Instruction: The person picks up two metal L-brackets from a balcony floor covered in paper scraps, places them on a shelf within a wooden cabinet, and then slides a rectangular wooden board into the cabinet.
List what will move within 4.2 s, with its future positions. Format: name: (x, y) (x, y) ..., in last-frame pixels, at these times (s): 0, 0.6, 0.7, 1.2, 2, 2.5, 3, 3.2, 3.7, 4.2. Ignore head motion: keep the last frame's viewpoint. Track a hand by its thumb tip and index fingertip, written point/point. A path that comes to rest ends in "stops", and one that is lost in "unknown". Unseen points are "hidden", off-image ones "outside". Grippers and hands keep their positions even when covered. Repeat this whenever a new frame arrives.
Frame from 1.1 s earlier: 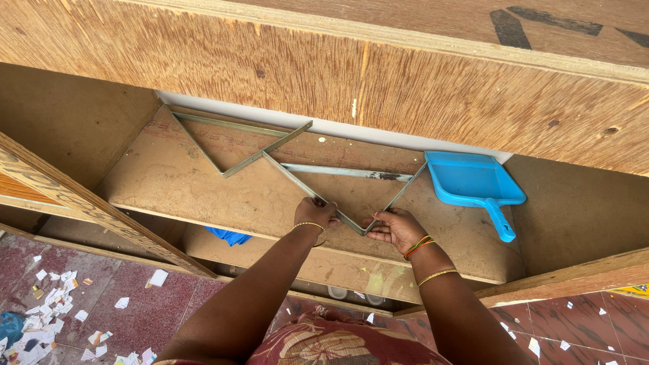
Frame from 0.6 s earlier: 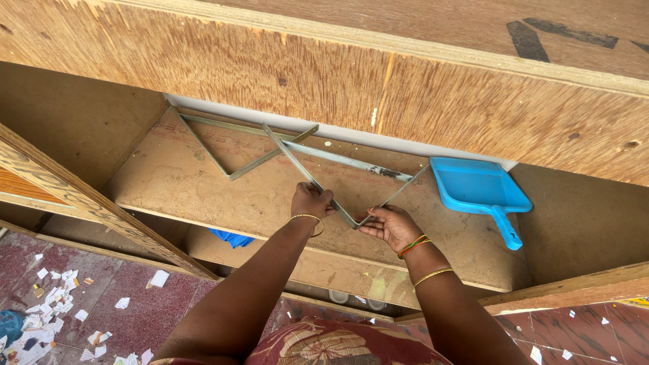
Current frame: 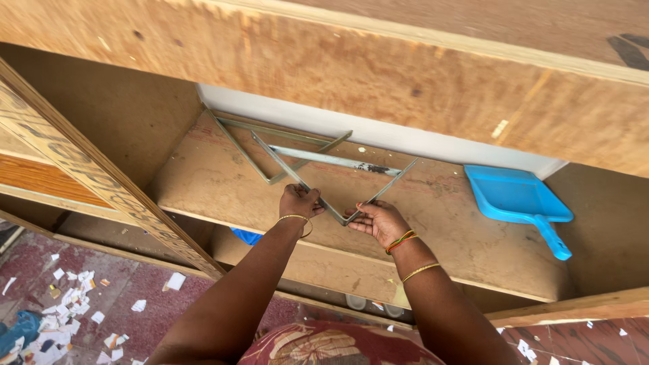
grey metal L-bracket with pale blue crossbar: (338, 176) (299, 165) (301, 163) (297, 183) (298, 188) (294, 190) (295, 190) (295, 190) (293, 189) (293, 184)
left hand: (317, 191)/(307, 190) (254, 173)/(250, 172) (255, 170)/(250, 170) (261, 157)/(256, 156) (263, 159)/(251, 156) (258, 158)/(252, 162) (258, 157)/(253, 163) (258, 156)/(254, 164) (257, 157)/(252, 161) (260, 158)/(244, 150)
right hand: (361, 203)/(358, 205) (291, 186)/(294, 187) (291, 181)/(293, 183) (293, 168)/(296, 172) (290, 169)/(296, 177) (289, 168)/(290, 174) (292, 167)/(293, 175) (291, 167)/(292, 173) (289, 166)/(291, 174) (288, 165)/(294, 170)

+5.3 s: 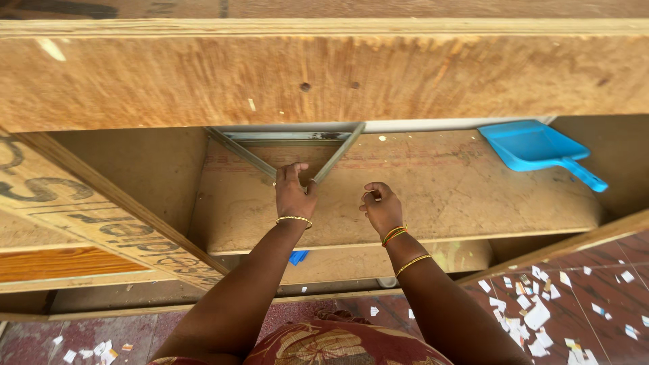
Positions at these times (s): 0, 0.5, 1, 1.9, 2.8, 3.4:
left hand: (311, 181)/(304, 166) (426, 199)/(417, 178) (601, 273)/(596, 259) outside outside outside
right hand: (368, 195)/(366, 189) (475, 220)/(473, 211) outside outside outside outside

